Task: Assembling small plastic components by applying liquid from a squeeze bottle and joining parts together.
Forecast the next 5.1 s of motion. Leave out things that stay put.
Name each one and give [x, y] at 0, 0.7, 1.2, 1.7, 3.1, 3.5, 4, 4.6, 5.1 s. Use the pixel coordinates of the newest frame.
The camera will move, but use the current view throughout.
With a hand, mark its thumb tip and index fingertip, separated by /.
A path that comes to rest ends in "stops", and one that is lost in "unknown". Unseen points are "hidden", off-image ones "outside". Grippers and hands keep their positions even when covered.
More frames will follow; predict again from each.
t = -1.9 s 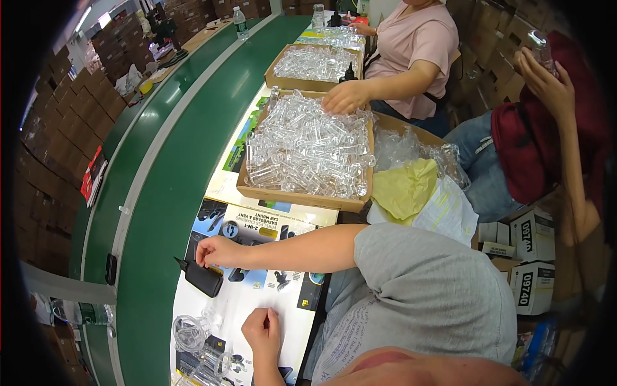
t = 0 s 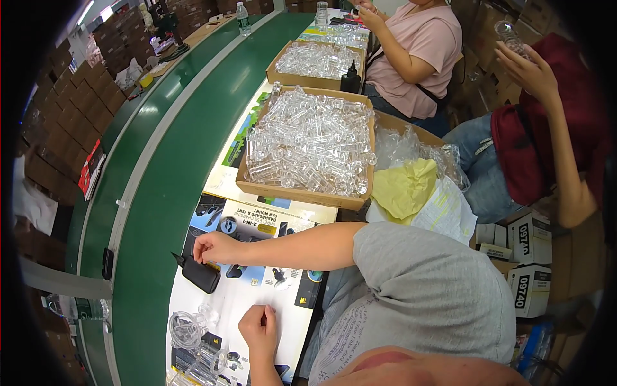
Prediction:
clear plastic nutcracker body: hidden hidden [265, 146] [265, 146] [270, 145] [254, 165] [120, 328] [142, 349] [147, 344]
clear plastic legs with round base: [192, 325] [192, 325] [192, 325] [192, 325] [182, 300] [170, 283] [186, 270] [198, 318] [200, 317]
left hand: [268, 308]/[271, 314] [268, 309]/[270, 314] [269, 310]/[271, 316] [259, 308]/[263, 313] [266, 179]/[264, 149] [239, 211]/[217, 166] [100, 383]/[89, 371] [97, 364]/[92, 368] [99, 351]/[91, 352]
right hand: [203, 258]/[198, 260] [204, 259]/[198, 260] [205, 261]/[198, 262] [205, 258]/[199, 258] [203, 315]/[194, 298] [195, 301]/[188, 288] [193, 278]/[184, 266] [220, 322]/[197, 307] [222, 322]/[199, 308]

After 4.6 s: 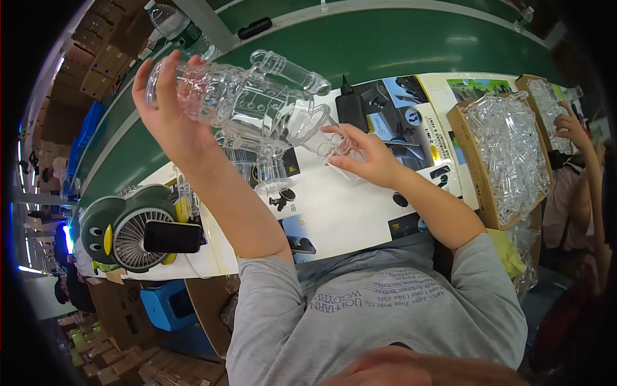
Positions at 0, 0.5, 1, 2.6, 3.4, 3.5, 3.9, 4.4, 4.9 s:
clear plastic nutcracker body: [241, 101] [254, 103] [261, 102] [288, 127] [297, 29] [231, 62] [223, 90] [206, 106] [206, 106]
clear plastic legs with round base: [326, 140] [328, 142] [333, 144] [336, 162] outside [311, 16] [272, 63] [245, 84] [245, 84]
left hand: [168, 62]/[147, 67] [193, 53]/[172, 52] [207, 46]/[184, 43] [208, 62]/[214, 40] [342, 44]/outside [311, 39]/outside [270, 67]/[274, 50] [287, 83]/[290, 59] [317, 148]/[311, 136]
right hand: [334, 164]/[326, 132] [335, 166]/[327, 134] [330, 176]/[328, 131] [333, 189]/[329, 147] [375, 107]/[379, 89] [375, 104]/[376, 89] [377, 108]/[373, 96] [373, 106]/[368, 96] [368, 111]/[362, 102]

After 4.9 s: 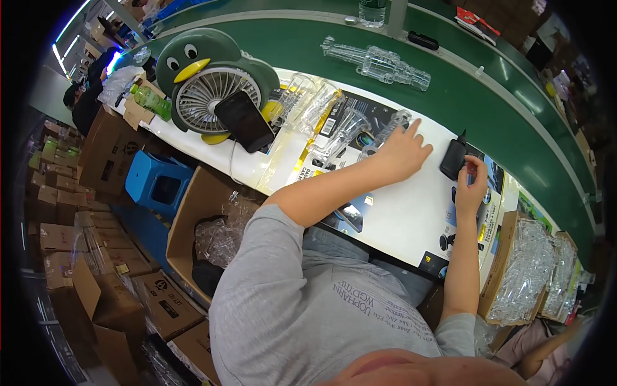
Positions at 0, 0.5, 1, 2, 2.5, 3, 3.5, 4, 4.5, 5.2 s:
black squeeze bottle: [453, 158] [455, 160] [479, 156] [484, 167] [488, 177] [481, 181] [481, 180] [480, 179] [480, 178] [485, 182]
clear plastic legs with round base: [387, 134] [387, 134] [387, 134] [411, 148] [427, 149] stops
left hand: [417, 160]/[420, 148] [415, 150]/[416, 141] [414, 150]/[415, 140] [388, 131]/[413, 124] [419, 166]/[431, 141] [422, 157]/[431, 136] stops
right hand: [468, 167]/[469, 157] [471, 164]/[458, 142] [468, 159]/[479, 143] [494, 170]/[493, 157] [502, 175]/[496, 163] [490, 179]/[486, 164] [490, 177]/[484, 162] [488, 175]/[483, 162] [489, 174]/[482, 161] [492, 180]/[490, 165]

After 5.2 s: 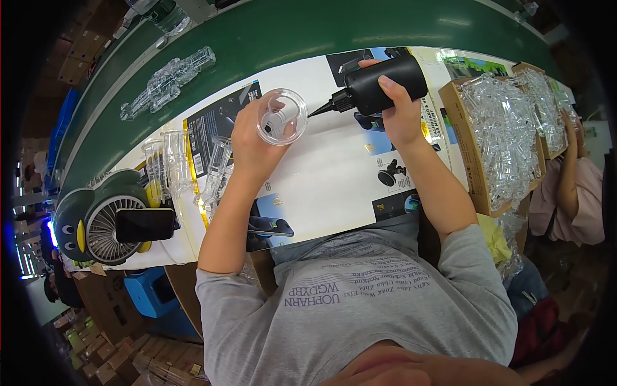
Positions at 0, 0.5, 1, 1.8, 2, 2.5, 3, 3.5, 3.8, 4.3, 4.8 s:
black squeeze bottle: [383, 85] [378, 126] [346, 164] [391, 91] [381, 95] [385, 93] [386, 93] [388, 90] [386, 92] [391, 88] [397, 88]
left hand: [293, 124]/[279, 96] [291, 122]/[272, 93] [288, 119]/[267, 94] stops
right hand: [384, 81]/[371, 65] [363, 132]/[365, 96] [340, 154]/[329, 146] [393, 87]/[382, 66] [382, 91]/[371, 71] [385, 89]/[374, 70] [387, 87]/[378, 69] [387, 87]/[379, 67] [386, 89]/[377, 69] [390, 84]/[380, 65] [397, 82]/[389, 63]

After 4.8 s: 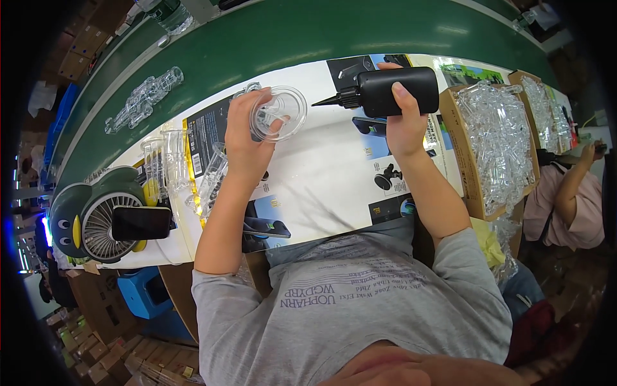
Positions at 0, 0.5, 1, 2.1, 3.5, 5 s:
clear plastic legs with round base: [278, 114] [281, 114] [282, 106] [283, 109] [292, 148] [295, 174]
left hand: [284, 118]/[269, 94] [284, 118]/[271, 93] [277, 118]/[266, 90] [267, 117]/[268, 87] [281, 142]/[294, 125] [288, 165]/[305, 148]
right hand: [395, 87]/[387, 68] [393, 87]/[383, 69] [395, 87]/[387, 67] [400, 80]/[388, 62] [403, 78]/[378, 64] [392, 85]/[369, 72]

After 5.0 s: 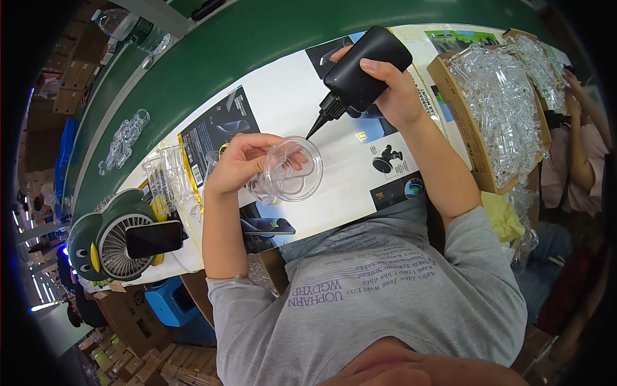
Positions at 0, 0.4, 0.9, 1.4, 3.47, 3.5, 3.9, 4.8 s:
black squeeze bottle: [366, 69] [363, 72] [364, 73] [361, 76] [319, 80] stops
clear plastic legs with round base: [285, 172] [289, 176] [295, 177] [297, 176] [287, 131] [287, 129] [283, 124] [282, 131]
left hand: [276, 165]/[293, 144] [282, 168]/[301, 151] [287, 166]/[307, 154] [293, 165]/[310, 155] [278, 108]/[293, 96] [278, 108]/[293, 96] [273, 108]/[287, 95] [272, 109]/[286, 97]
right hand: [367, 63]/[342, 54] [365, 66]/[340, 55] [363, 67]/[340, 56] [361, 71]/[338, 58] [367, 55]/[360, 45] stops

